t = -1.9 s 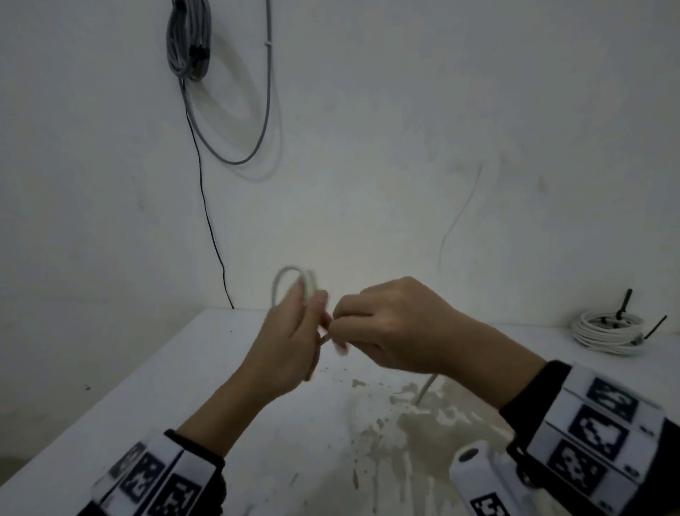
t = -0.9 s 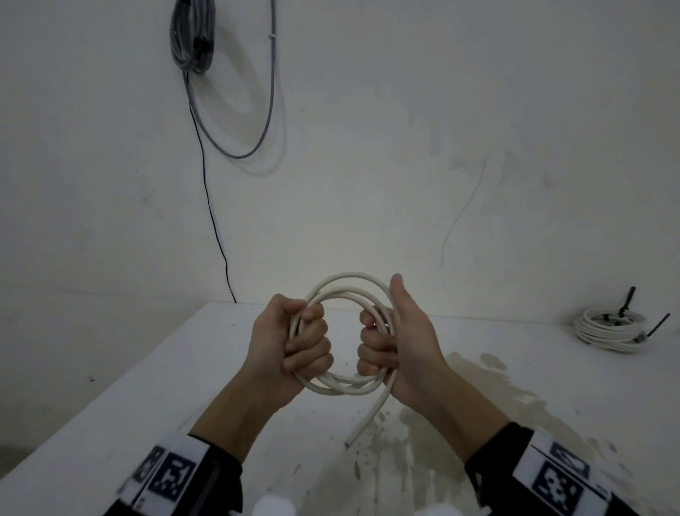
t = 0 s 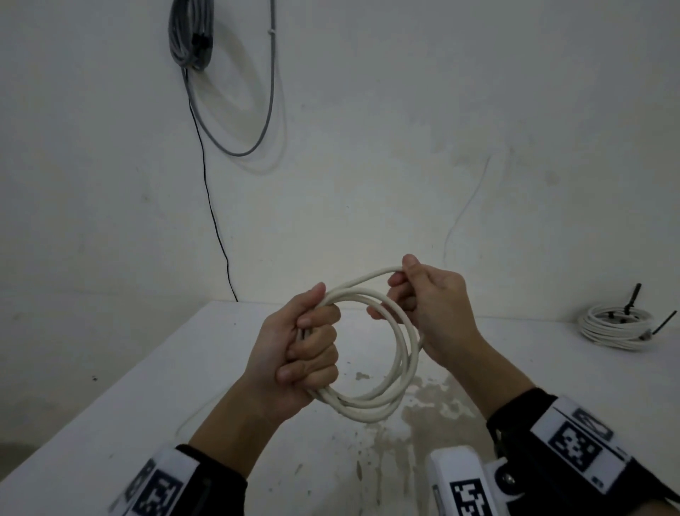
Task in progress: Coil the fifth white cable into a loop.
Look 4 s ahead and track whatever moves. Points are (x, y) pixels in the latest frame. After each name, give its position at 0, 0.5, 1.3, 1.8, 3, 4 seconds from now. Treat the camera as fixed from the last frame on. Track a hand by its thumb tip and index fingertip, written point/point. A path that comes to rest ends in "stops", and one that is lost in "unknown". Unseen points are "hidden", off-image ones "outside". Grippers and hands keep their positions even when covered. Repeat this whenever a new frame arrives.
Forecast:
white cable: (361, 349) (350, 347) (363, 331) (364, 348) (375, 314) (333, 418)
left hand: (333, 288)/(316, 321) (318, 289)/(303, 316) (319, 303)/(317, 324) (339, 292)/(304, 327) (367, 287)/(390, 286) (323, 308)/(330, 365)
right hand: (408, 256)/(390, 287) (396, 294)/(377, 316) (392, 289)/(401, 316) (381, 286)/(351, 302) (395, 289)/(398, 306) (335, 363)/(320, 326)

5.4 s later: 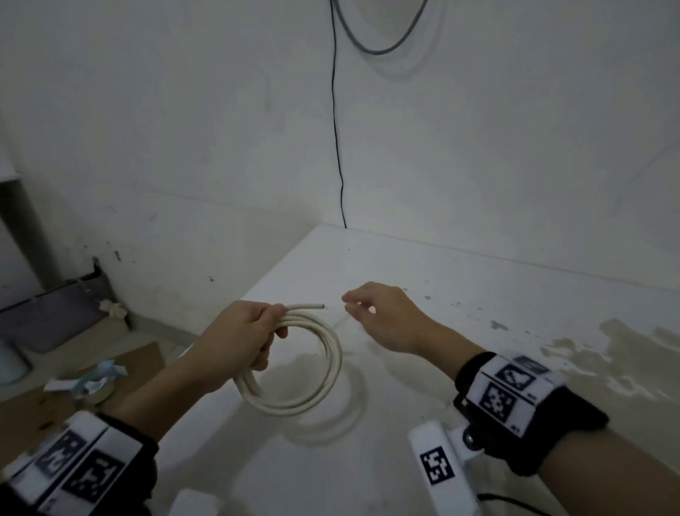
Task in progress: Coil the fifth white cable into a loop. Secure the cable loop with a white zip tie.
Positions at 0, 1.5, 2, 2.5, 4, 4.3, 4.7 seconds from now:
white cable: (290, 360) (560, 420) (571, 413) (564, 405) (559, 358) (564, 360) (555, 360)
white zip tie: (344, 317) (639, 376) (649, 397) (621, 377) (615, 316) stops
left hand: (279, 303)/(283, 337) (561, 329)/(547, 369) (556, 316)/(559, 361) (536, 323)/(546, 355) (547, 284)/(551, 321) (551, 280)/(558, 319) (551, 281)/(548, 318)
right hand: (351, 300)/(347, 299) (555, 373)/(577, 392) (605, 295)/(559, 345) (579, 374)/(561, 355) (585, 286)/(580, 277) (581, 292)/(572, 287) (580, 294)/(568, 287)

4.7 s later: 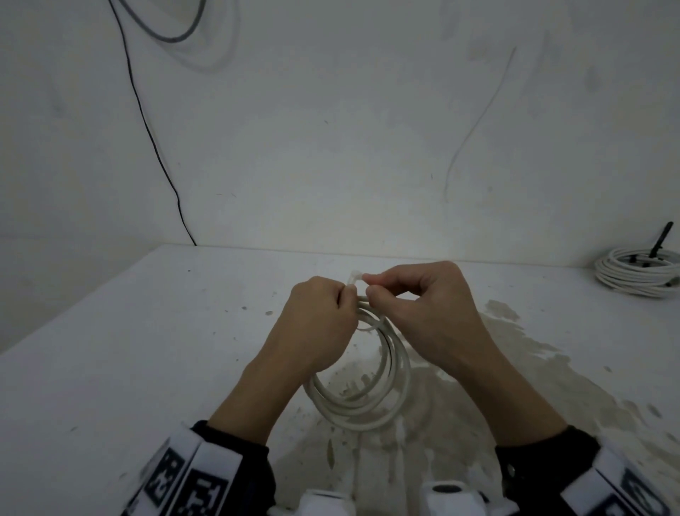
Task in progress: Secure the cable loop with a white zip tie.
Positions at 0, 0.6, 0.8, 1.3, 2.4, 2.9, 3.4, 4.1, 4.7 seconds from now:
white cable: (358, 367) (348, 373) (352, 375) (348, 374) (338, 351) (332, 355) (333, 361) (336, 364) (342, 357)
white zip tie: (365, 309) (377, 316) (382, 319) (382, 324) (365, 305) (368, 314) (373, 308) (357, 314) (385, 277)
left hand: (351, 275)/(345, 319) (360, 286)/(350, 324) (365, 290)/(352, 326) (368, 290)/(358, 320) (354, 272)/(361, 294) (363, 290)/(356, 317) (367, 301)/(366, 324) (356, 279)/(369, 299) (382, 284)/(392, 283)
right hand: (372, 285)/(357, 280) (380, 288)/(365, 287) (383, 291)/(369, 295) (384, 295)/(366, 297) (371, 284)/(364, 295) (364, 289)/(365, 312) (367, 305)/(364, 289) (363, 280)/(368, 289) (404, 246)/(401, 258)

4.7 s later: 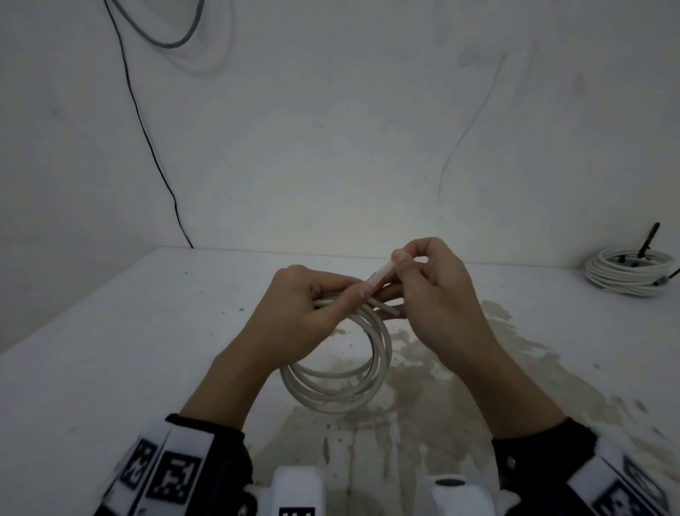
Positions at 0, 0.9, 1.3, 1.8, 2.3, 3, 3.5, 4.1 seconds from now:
white cable: (337, 354) (316, 351) (323, 354) (324, 353) (329, 346) (349, 334) (358, 326) (353, 287)
white zip tie: (378, 277) (361, 308) (362, 309) (368, 307) (370, 292) (348, 265) (363, 259) (345, 229)
left hand: (374, 283)/(385, 283) (363, 309)/(352, 326) (366, 314)/(372, 325) (370, 310)/(379, 304) (362, 296)/(371, 292) (344, 242)/(359, 275) (334, 242)/(325, 294) (296, 214)/(338, 264)
right hand: (396, 247)/(394, 258) (368, 311)/(364, 311) (378, 309)/(381, 335) (370, 302)/(371, 314) (383, 289)/(405, 310) (341, 282)/(357, 299) (358, 270)/(374, 302) (395, 287)/(385, 291)

